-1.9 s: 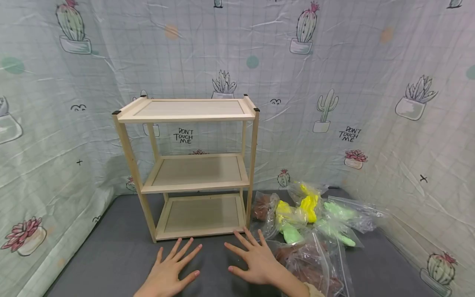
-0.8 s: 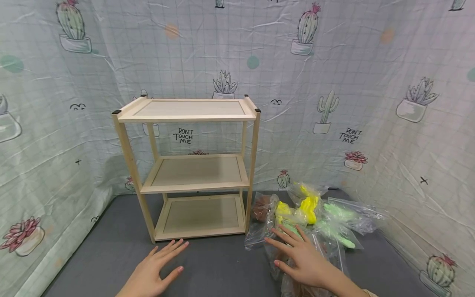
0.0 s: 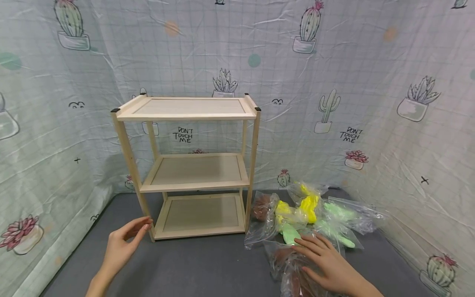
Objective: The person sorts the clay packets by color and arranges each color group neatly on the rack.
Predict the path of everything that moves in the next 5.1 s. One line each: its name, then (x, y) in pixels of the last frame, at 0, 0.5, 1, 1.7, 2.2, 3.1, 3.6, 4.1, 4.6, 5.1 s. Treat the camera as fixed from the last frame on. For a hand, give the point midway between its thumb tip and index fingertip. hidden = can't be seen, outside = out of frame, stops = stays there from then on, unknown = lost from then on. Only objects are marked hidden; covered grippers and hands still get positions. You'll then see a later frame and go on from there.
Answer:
brown clay in clear bag: (304, 284) (304, 284) (304, 284) (304, 284) (301, 287) (299, 289) (300, 287) (302, 266) (304, 219) (301, 176)
left hand: (147, 224) (133, 209) (137, 206) (142, 205) stops
right hand: (296, 259) (302, 290) (303, 296) (296, 294) (293, 296) outside (294, 293) (297, 267) (299, 225) (299, 189)

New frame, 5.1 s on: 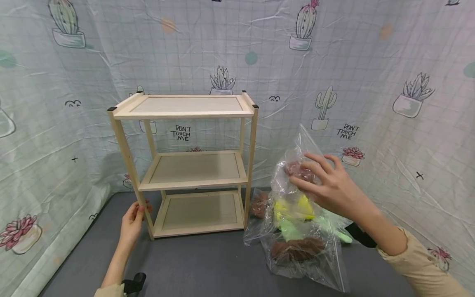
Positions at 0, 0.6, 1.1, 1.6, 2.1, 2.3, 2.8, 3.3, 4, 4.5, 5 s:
brown clay in clear bag: (299, 172) (284, 122) (248, 102) (223, 100) (215, 107) (215, 107) (215, 105) (200, 104) (172, 103) (162, 101) (160, 102)
left hand: (143, 204) (143, 205) (143, 206) (145, 208) (138, 200) (136, 196) (141, 199) (145, 203) stops
right hand: (297, 185) (292, 132) (255, 110) (229, 103) (219, 122) (220, 126) (222, 115) (205, 118) (169, 118) (157, 118) (158, 119)

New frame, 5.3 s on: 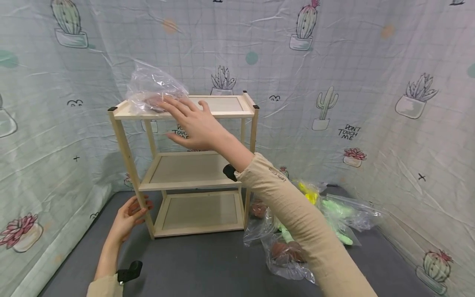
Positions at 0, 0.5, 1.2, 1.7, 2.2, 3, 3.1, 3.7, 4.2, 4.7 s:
right hand: (161, 119) (199, 151) (241, 200) (269, 216) (298, 236) (310, 256) (309, 257) (303, 254) stops

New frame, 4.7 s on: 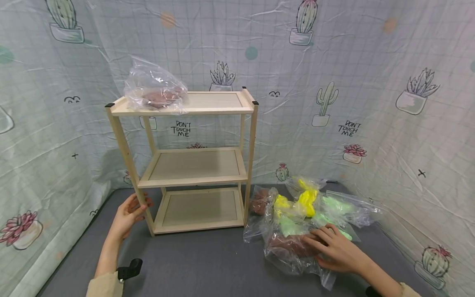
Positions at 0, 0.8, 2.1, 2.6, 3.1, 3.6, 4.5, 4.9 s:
large brown clay in clear bag: (295, 245) (291, 205) (266, 94) (236, 90) (230, 94) (226, 99) (213, 97) (207, 97)
right hand: (306, 249) (307, 214) (277, 102) (238, 92) (229, 99) (234, 113) (202, 108) (198, 105)

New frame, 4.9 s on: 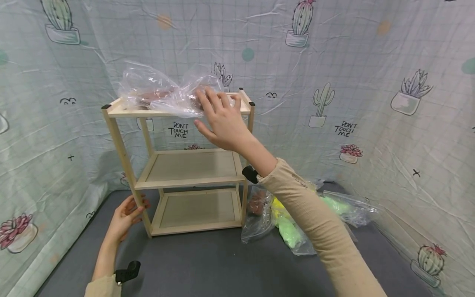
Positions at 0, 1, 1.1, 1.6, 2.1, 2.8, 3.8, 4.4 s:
right hand: (194, 106) (208, 116) (214, 123) (242, 162) (269, 185) (261, 200) (247, 212) (249, 208)

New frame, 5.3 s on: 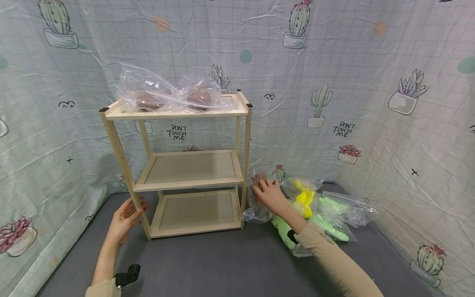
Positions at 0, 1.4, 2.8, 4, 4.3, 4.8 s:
small brown clay in clear bag: (261, 186) (287, 130) (232, 82) (233, 96) stops
right hand: (252, 190) (283, 146) (223, 90) (223, 106) (232, 113) (246, 136)

